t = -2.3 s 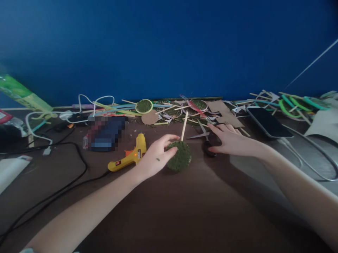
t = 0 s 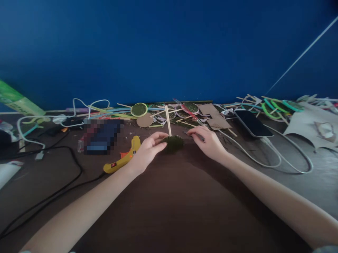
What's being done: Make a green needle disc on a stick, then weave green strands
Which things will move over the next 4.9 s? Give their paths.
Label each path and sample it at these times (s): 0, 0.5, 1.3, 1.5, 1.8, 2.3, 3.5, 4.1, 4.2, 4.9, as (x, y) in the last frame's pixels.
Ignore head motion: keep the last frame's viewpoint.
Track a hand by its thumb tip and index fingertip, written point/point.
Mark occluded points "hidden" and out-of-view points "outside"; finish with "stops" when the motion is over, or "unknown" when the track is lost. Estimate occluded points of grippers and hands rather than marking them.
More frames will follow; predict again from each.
green needle disc on a stick with white backing: (173, 143) (174, 145) (161, 121) (161, 121) (161, 122) (159, 124) stops
thin green strand: hidden hidden hidden hidden hidden hidden hidden (197, 108) (197, 107) (207, 100)
left hand: (168, 143)/(170, 138) (168, 149)/(178, 147) (173, 158)/(179, 156) (178, 164)/(186, 160) (177, 165)/(186, 162) (175, 163)/(184, 158) (173, 158)/(180, 155) stops
right hand: (195, 135)/(187, 135) (193, 147)/(184, 143) (163, 126)/(163, 129) (145, 126)/(147, 129) (143, 124)/(142, 128) (171, 116)/(166, 117) (192, 118)/(194, 118) (195, 116)/(196, 114) (195, 114)/(197, 113) (196, 107)/(195, 107)

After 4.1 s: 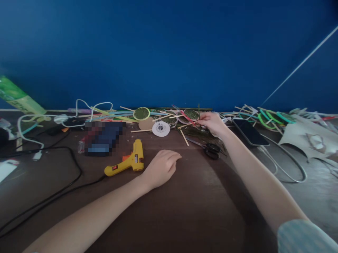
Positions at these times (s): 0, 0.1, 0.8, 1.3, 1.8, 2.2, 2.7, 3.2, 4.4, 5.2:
thin green strand: (199, 115) (199, 114) (209, 108) (178, 147) (179, 164) stops
bunch of green needle sprigs: (200, 132) (200, 132) (200, 132) (200, 132) (200, 132) (200, 132) hidden hidden hidden (206, 136)
left hand: (174, 162)/(182, 159) (174, 162)/(182, 159) (174, 161)/(181, 158) (165, 152)/(171, 149) (168, 153)/(172, 155) (178, 163)/(175, 158) (180, 168)/(181, 161) stops
right hand: (197, 122)/(198, 121) (197, 121)/(198, 120) (198, 114)/(197, 114) (184, 145)/(175, 143) (181, 158)/(170, 155) (184, 158)/(174, 146) (194, 141)/(186, 139) (204, 130)/(204, 131) (187, 149)/(186, 149) (201, 129)/(199, 127)

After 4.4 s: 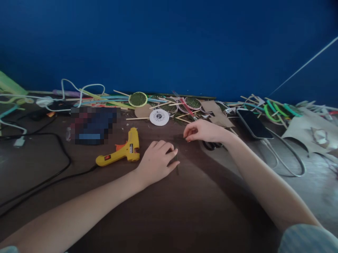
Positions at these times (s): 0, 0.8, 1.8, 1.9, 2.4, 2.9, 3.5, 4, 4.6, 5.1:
thin green strand: hidden hidden hidden hidden hidden hidden hidden (204, 115) (195, 115) (182, 146)
bunch of green needle sprigs: hidden (208, 127) (209, 119) (210, 119) (209, 119) (209, 130) (210, 131) (212, 129) (212, 129) hidden
right hand: (187, 139)/(185, 139) (202, 119)/(200, 117) (206, 109)/(204, 106) (206, 108)/(204, 105) (204, 106)/(201, 102) (203, 131)/(208, 130) (204, 131)/(208, 130) (206, 118)/(202, 116) (196, 117)/(194, 120) (185, 145)/(188, 147)

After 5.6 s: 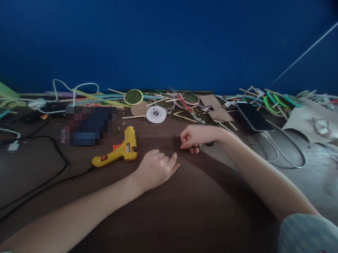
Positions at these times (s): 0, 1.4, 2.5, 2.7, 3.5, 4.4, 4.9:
right hand: (182, 149)/(189, 148) (178, 146)/(182, 143) (188, 117)/(186, 116) (189, 113)/(188, 113) (187, 124)/(188, 125) (193, 118)/(194, 120) (193, 115)/(190, 114)

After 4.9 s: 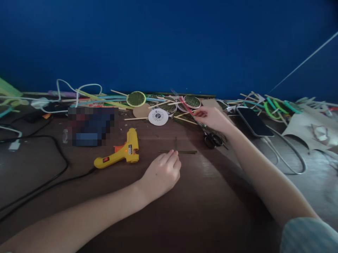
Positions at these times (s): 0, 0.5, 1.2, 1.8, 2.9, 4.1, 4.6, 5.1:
thin green strand: hidden hidden hidden hidden hidden (178, 141) (181, 158) (180, 159)
bunch of green needle sprigs: hidden hidden (207, 124) (204, 116) (195, 126) (196, 123) stops
right hand: (195, 119)/(193, 118) (176, 117)/(175, 115) (204, 121)/(202, 117) (203, 111)/(203, 112) (190, 123)/(188, 123) (181, 143)/(176, 139) (180, 153)/(177, 149) (180, 153)/(180, 148)

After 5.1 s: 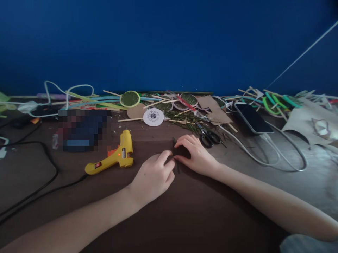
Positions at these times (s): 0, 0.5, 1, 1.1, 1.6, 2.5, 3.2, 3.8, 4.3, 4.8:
thin green strand: (177, 162) (175, 156) stops
left hand: (167, 167)/(173, 165) (168, 167)/(174, 164) (169, 168)/(176, 163) (169, 167)/(176, 163) (169, 166)/(176, 162) (170, 165)/(176, 162) (170, 166)/(177, 162) (168, 166)/(177, 159) (168, 167)/(177, 163) (169, 168)/(177, 163)
right hand: (176, 155)/(176, 150) (176, 155)/(176, 152) (177, 156)/(175, 150) (177, 156)/(174, 150) (179, 157)/(177, 153) (179, 157)/(179, 156) (179, 156)/(178, 154) (191, 120)/(186, 120) (181, 117)/(181, 119) (181, 101)/(182, 96)

